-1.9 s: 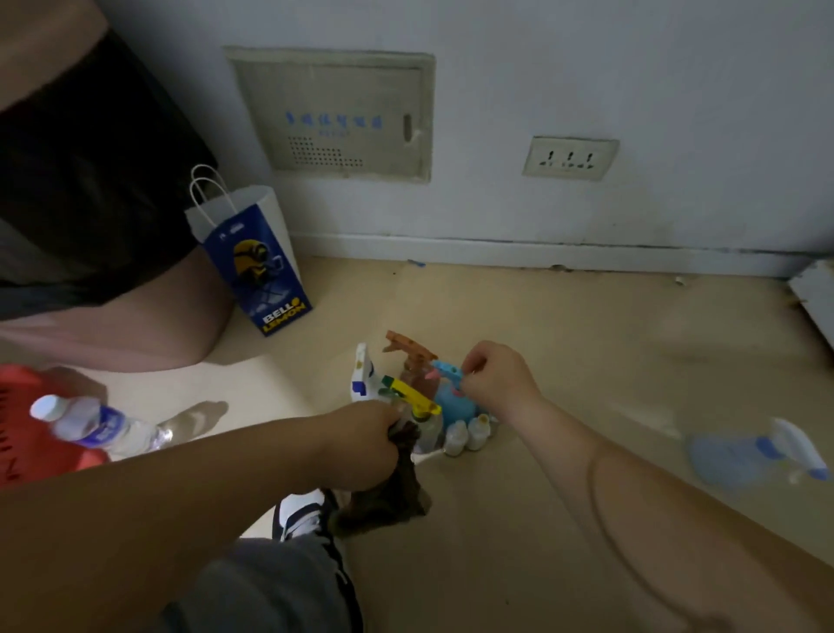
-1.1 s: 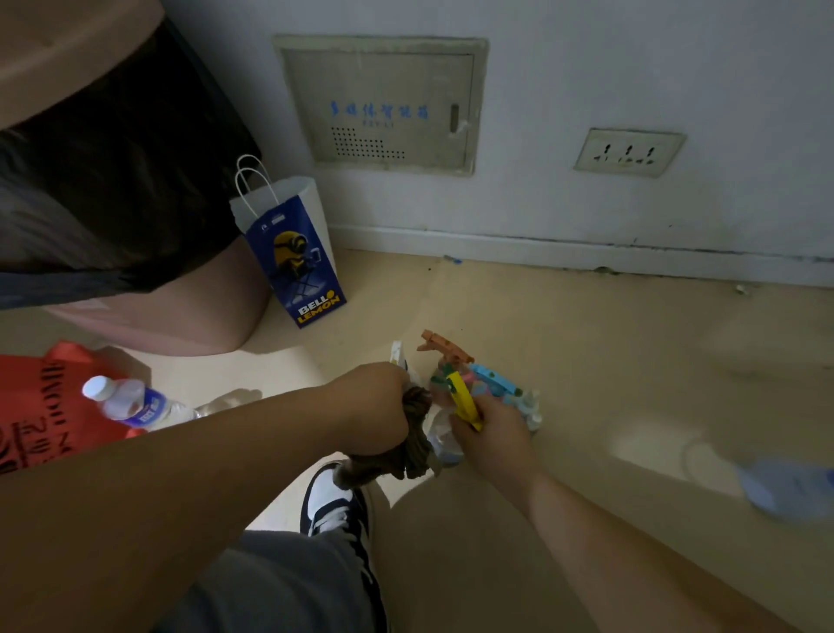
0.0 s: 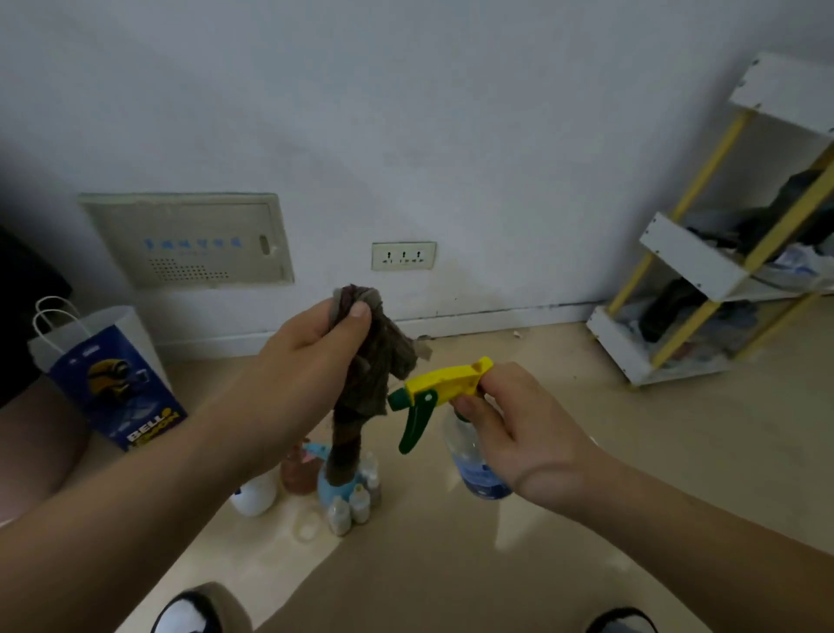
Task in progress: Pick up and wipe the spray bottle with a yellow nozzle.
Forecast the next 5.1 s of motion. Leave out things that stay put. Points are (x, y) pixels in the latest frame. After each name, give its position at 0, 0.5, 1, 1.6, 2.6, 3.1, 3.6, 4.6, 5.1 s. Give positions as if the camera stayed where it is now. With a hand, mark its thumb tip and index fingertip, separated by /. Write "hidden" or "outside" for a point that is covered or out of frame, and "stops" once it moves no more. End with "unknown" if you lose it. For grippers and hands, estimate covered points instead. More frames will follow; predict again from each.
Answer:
gray-brown cleaning cloth: (367, 365) (441, 403) (393, 459) (407, 448) (425, 424) (403, 385) (403, 386) (420, 382) (398, 413)
clear spray bottle with yellow nozzle: (469, 437) (457, 462) (424, 424) (436, 433) (470, 473) (448, 452) (449, 460) stops
left hand: (365, 302)/(387, 329) (452, 384)/(444, 378) (402, 393)/(412, 427) (419, 384)/(429, 424) (428, 411)/(429, 410) (434, 366)/(403, 377) (417, 379)/(409, 389) (417, 386)/(439, 378) (412, 379)/(405, 384)
right hand: (460, 395)/(463, 407) (452, 433)/(438, 417) (429, 427)/(430, 440) (431, 427)/(438, 437) (429, 430)/(421, 429) (430, 407)/(416, 402) (421, 419)/(411, 415) (420, 413)/(405, 408) (417, 422)/(410, 409)

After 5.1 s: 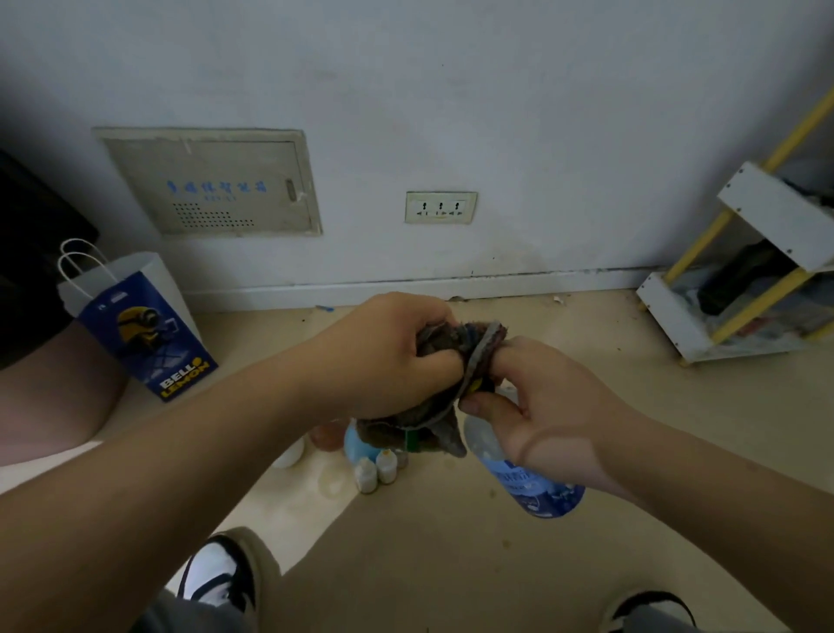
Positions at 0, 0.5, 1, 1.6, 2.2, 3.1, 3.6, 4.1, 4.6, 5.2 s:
gray-brown cleaning cloth: (440, 385) (436, 376) (480, 349) (385, 297) (327, 231) (507, 341) (487, 371) (438, 353) (433, 352) (437, 340)
clear spray bottle with yellow nozzle: (511, 454) (497, 445) (499, 445) (510, 407) (488, 461) (525, 389) (507, 377) (494, 385) (501, 371) (503, 356)
left hand: (458, 347)/(450, 351) (432, 326)/(454, 341) (459, 344)/(492, 345) (347, 195)/(369, 233) (245, 169)/(274, 177) (514, 363)/(544, 362) (518, 375)/(510, 336) (442, 346)/(465, 355) (442, 341)/(462, 370) (438, 338)/(443, 350)
right hand: (461, 395)/(452, 380) (458, 387)/(448, 392) (468, 380)/(459, 385) (500, 349)/(495, 356) (484, 421)/(453, 424) (533, 302)/(529, 329) (516, 312)/(533, 343) (538, 305)/(544, 341) (556, 289)/(553, 329) (574, 284)/(564, 317)

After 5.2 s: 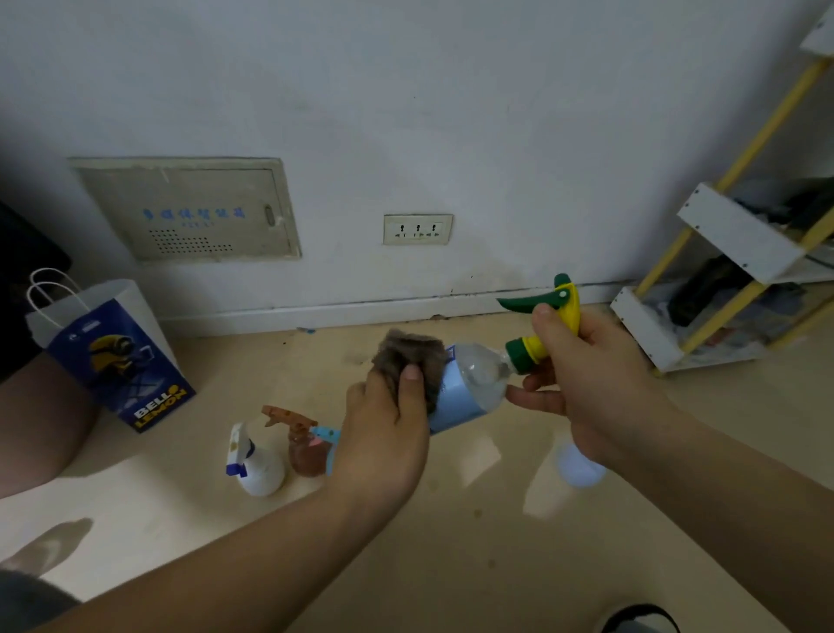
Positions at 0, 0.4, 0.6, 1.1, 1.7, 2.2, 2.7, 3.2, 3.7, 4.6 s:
gray-brown cleaning cloth: (410, 362) (392, 377) (383, 370) (381, 426) (472, 367) (457, 370) (385, 382) (408, 373) (391, 424) (404, 401)
clear spray bottle with yellow nozzle: (474, 376) (473, 369) (472, 379) (462, 374) (488, 369) (481, 386) (467, 379) (462, 396) (469, 389) (462, 414)
left hand: (411, 360)/(417, 371) (398, 353)/(423, 370) (390, 367)/(399, 382) (392, 355)/(425, 383) (481, 399)/(483, 363) (455, 385)/(465, 373) (390, 373)/(402, 376) (419, 362)/(434, 381) (404, 380)/(427, 402) (436, 369)/(457, 396)
right hand: (537, 304)/(530, 336) (537, 308)/(522, 336) (539, 315)/(523, 343) (537, 296)/(530, 336) (503, 316)/(484, 346) (512, 316)/(504, 354) (538, 310)/(520, 334) (518, 317)/(506, 354) (532, 298)/(523, 336) (505, 302)/(501, 346)

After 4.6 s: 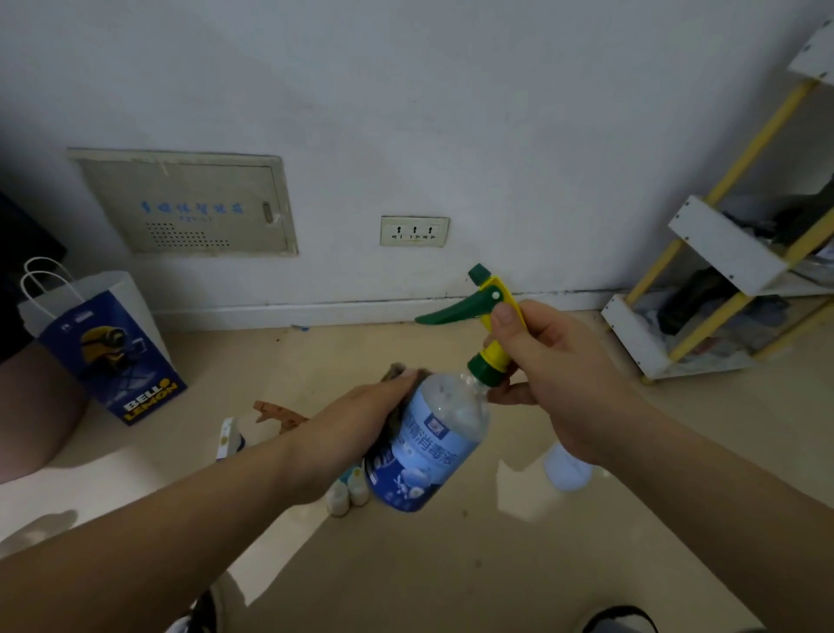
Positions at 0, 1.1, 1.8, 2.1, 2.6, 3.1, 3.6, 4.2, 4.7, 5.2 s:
gray-brown cleaning cloth: (395, 398) (446, 369) (473, 390) (410, 388) (446, 394) (423, 387) (417, 384) (433, 454) (361, 429) (458, 386)
clear spray bottle with yellow nozzle: (451, 411) (451, 415) (488, 423) (437, 439) (446, 439) (434, 428) (429, 438) (407, 489) (437, 409) (485, 389)
left hand: (427, 367)/(447, 394) (433, 416)/(422, 388) (469, 409)/(477, 409) (417, 383)/(433, 393) (447, 396)/(471, 416) (414, 375)/(437, 394) (402, 375)/(423, 402) (454, 420)/(462, 447) (374, 392)/(395, 406) (457, 409)/(481, 365)
right hand: (496, 304)/(490, 346) (440, 384)/(441, 420) (484, 388)/(506, 406) (468, 394)/(494, 408) (458, 397)/(486, 409) (464, 388)/(488, 398) (479, 422)/(507, 424) (451, 446)/(480, 440) (507, 359)/(528, 379) (503, 362)/(494, 370)

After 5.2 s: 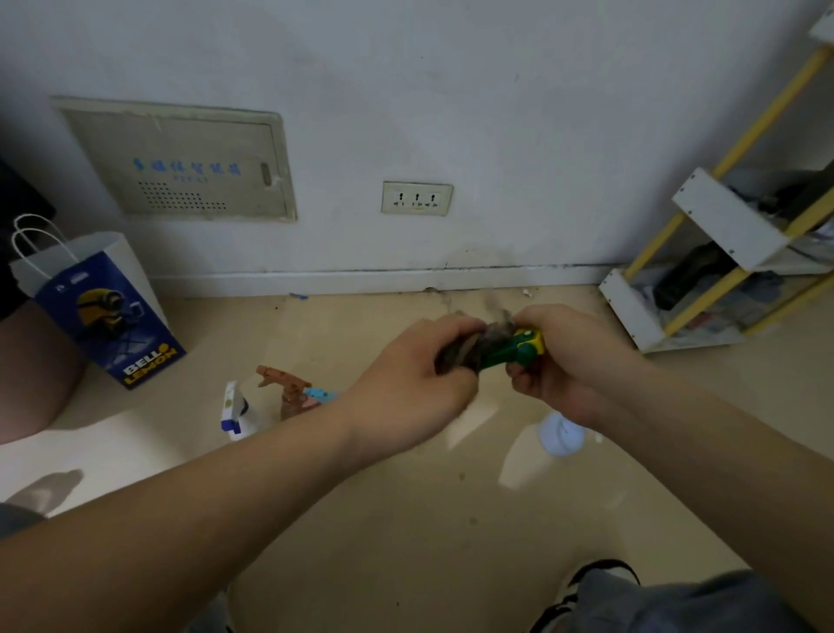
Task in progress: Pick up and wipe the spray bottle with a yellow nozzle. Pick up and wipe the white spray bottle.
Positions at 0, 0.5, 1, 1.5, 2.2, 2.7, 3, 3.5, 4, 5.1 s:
gray-brown cleaning cloth: (469, 347) (432, 374) (392, 330) (484, 325) (473, 409) (501, 472) (471, 457) (495, 470) (477, 500) (229, 489)
clear spray bottle with yellow nozzle: (493, 352) (455, 381) (451, 355) (491, 347) (521, 357) (552, 409) (549, 427) (567, 467) (565, 473) (601, 432)
left hand: (468, 370)/(492, 327) (461, 330)/(471, 330) (429, 307)/(429, 287) (488, 349)/(496, 315) (469, 346)/(496, 374) (493, 393)/(491, 435) (492, 394)/(485, 418) (508, 434)/(504, 446) (495, 473)/(487, 469) (242, 434)/(229, 453)
right hand: (512, 327)/(502, 334) (494, 340)/(476, 323) (485, 288)/(497, 305) (524, 271)/(531, 309) (602, 279)/(602, 320) (576, 355)/(582, 383) (573, 391)/(579, 410) (592, 444)/(594, 450) (585, 432)/(598, 432) (288, 403)/(292, 406)

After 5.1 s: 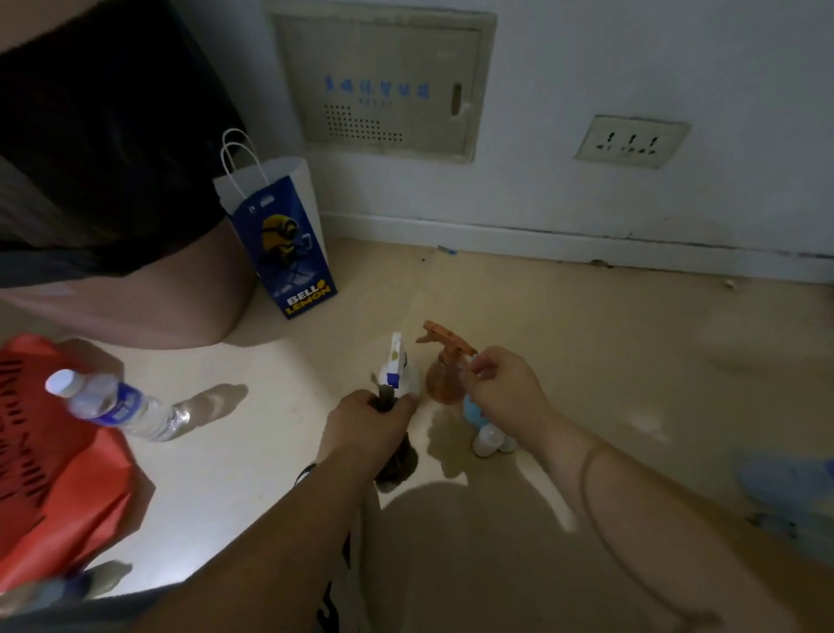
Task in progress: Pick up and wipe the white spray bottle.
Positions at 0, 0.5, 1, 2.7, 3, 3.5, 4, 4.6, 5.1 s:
gray-brown cleaning cloth: (395, 450) (391, 417) (381, 419) outside outside outside outside (818, 499) outside
white spray bottle with blue nozzle: (397, 371) (399, 373) (427, 401) (786, 511) (829, 540) (811, 461) outside (814, 573) (800, 529)
left hand: (413, 394)/(396, 411) (392, 366)/(387, 378) (439, 363)/(411, 375) outside outside unknown
right hand: (463, 370)/(467, 374) (458, 387)/(454, 391) (472, 396)/(481, 396) outside outside/(827, 370) outside (820, 479)/(791, 414) (801, 484)/(826, 474) (817, 458)/(815, 435)

